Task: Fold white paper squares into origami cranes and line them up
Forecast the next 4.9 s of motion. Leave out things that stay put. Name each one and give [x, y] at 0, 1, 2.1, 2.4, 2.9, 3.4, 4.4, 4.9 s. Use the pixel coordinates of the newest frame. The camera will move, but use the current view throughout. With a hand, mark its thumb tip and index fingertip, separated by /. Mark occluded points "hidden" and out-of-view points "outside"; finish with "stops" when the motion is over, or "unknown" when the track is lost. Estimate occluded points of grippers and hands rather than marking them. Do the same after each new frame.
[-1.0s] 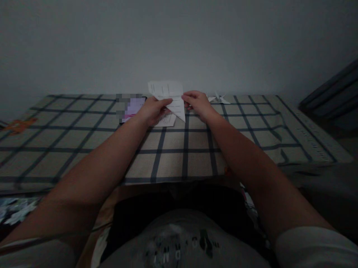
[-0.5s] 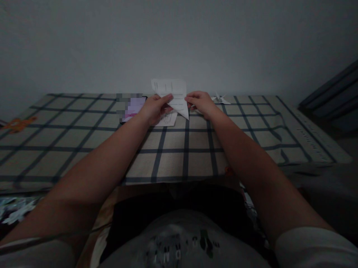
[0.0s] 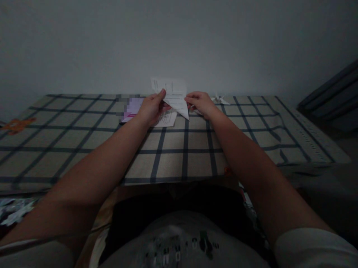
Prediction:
folded white printed paper sheet: [173, 92] [171, 91] [168, 86] [167, 86] [166, 86] [164, 84] stops
left hand: [165, 89]/[169, 96] [174, 100]/[174, 102] [175, 98]/[171, 102] [176, 103]/[173, 104] [178, 105]/[176, 105] [176, 103]/[175, 104] [178, 107]/[174, 111] [178, 106]/[173, 110]
right hand: [184, 99]/[185, 100] [183, 97]/[184, 98] [181, 99]/[183, 101] [180, 98]/[182, 100] [178, 98]/[180, 101] [177, 103]/[179, 108] [177, 100]/[179, 104] [178, 103]/[179, 107]

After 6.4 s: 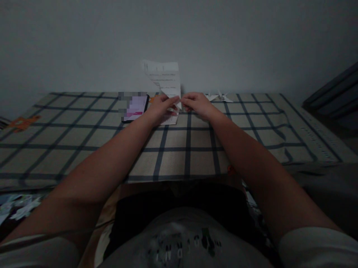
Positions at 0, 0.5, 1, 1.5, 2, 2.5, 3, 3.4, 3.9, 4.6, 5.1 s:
folded white printed paper sheet: [166, 79] [166, 86] [172, 92] [173, 92] [174, 90] [177, 91] [178, 90] [178, 91] [177, 92] [176, 94] [178, 91]
left hand: [179, 98]/[176, 100] [176, 93]/[173, 95] [178, 99]/[177, 99] [178, 99]/[177, 99] [176, 96]/[174, 97] [176, 92]/[174, 100] [173, 90]/[174, 96] [170, 92]/[169, 95] [167, 90]/[165, 93] [162, 83]/[159, 92] [173, 93]/[171, 99]
right hand: [180, 101]/[181, 105] [179, 98]/[181, 106] [182, 95]/[185, 100] [182, 95]/[185, 100] [182, 91]/[185, 100] [183, 92]/[187, 102] [184, 92]/[189, 103] [184, 94]/[190, 105] [184, 95]/[190, 105] [183, 96]/[189, 106] [185, 93]/[189, 103]

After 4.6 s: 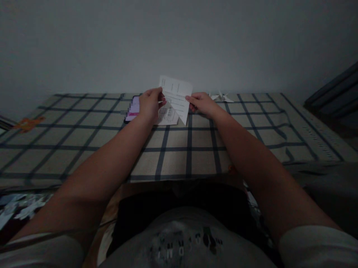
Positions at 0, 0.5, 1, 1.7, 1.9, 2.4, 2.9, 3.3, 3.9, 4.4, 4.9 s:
folded white printed paper sheet: [177, 95] [179, 91] [179, 88] [178, 84] [179, 84] [179, 82] [180, 81] [181, 79] [184, 73] [189, 69] [179, 70]
left hand: [163, 84]/[160, 92] [174, 93]/[172, 100] [174, 97]/[173, 101] [175, 97]/[172, 103] [176, 97]/[172, 103] [178, 96]/[175, 105] [179, 100]/[176, 107] [180, 103]/[177, 109] [183, 108]/[181, 111] [183, 110]/[183, 109] [176, 91]/[172, 99]
right hand: [184, 97]/[190, 106] [185, 94]/[190, 104] [186, 92]/[190, 102] [188, 83]/[189, 99] [184, 93]/[190, 103] [185, 93]/[191, 103] [186, 91]/[192, 102] [186, 88]/[193, 101] [187, 84]/[195, 99] [191, 78]/[197, 96] [185, 81]/[191, 98]

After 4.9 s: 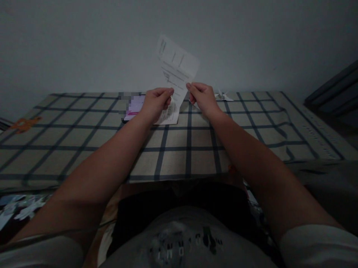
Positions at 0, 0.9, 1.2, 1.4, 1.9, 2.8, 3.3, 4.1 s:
folded white printed paper sheet: [177, 68] [184, 86] [183, 81] [186, 80] [186, 80] [178, 80] [176, 88] [174, 94]
left hand: [175, 90]/[170, 98] [171, 102]/[174, 91] [174, 98]/[174, 90] [175, 93]/[173, 91] [172, 92]/[170, 92] [176, 99]/[175, 99] [181, 103]/[178, 105] unknown
right hand: [184, 80]/[190, 97] [190, 87]/[189, 80] [188, 88]/[188, 84] [192, 80]/[191, 81] [192, 78]/[193, 82] [193, 76]/[192, 80] [181, 93]/[185, 99] [181, 92]/[184, 97]

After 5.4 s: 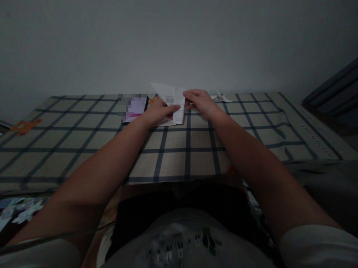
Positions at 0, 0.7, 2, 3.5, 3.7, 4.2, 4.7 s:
folded white printed paper sheet: [173, 98] [171, 97] [164, 91] [163, 92] [167, 93] [170, 94] [173, 94]
left hand: [181, 108]/[178, 109] [179, 105]/[178, 104] [176, 100]/[172, 99] [173, 98]/[170, 97] [177, 101]/[174, 102] [180, 104]/[176, 107] [178, 99]/[174, 105]
right hand: [181, 92]/[182, 97] [179, 97]/[182, 102] [178, 102]/[179, 105] [176, 102]/[180, 108] [178, 104]/[182, 108] [179, 101]/[183, 104] [180, 99]/[184, 103]

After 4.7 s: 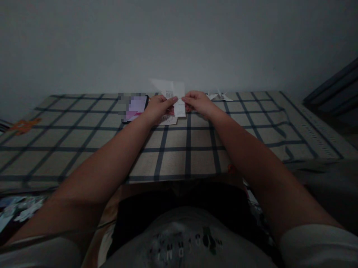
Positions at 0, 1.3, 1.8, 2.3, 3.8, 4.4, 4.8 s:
folded white printed paper sheet: [173, 93] [177, 98] [176, 99] [178, 99] [175, 97] [172, 93] [174, 93]
left hand: [179, 98]/[174, 104] [178, 102]/[174, 107] [174, 90]/[170, 101] [177, 94]/[172, 103] [178, 103]/[176, 101] stops

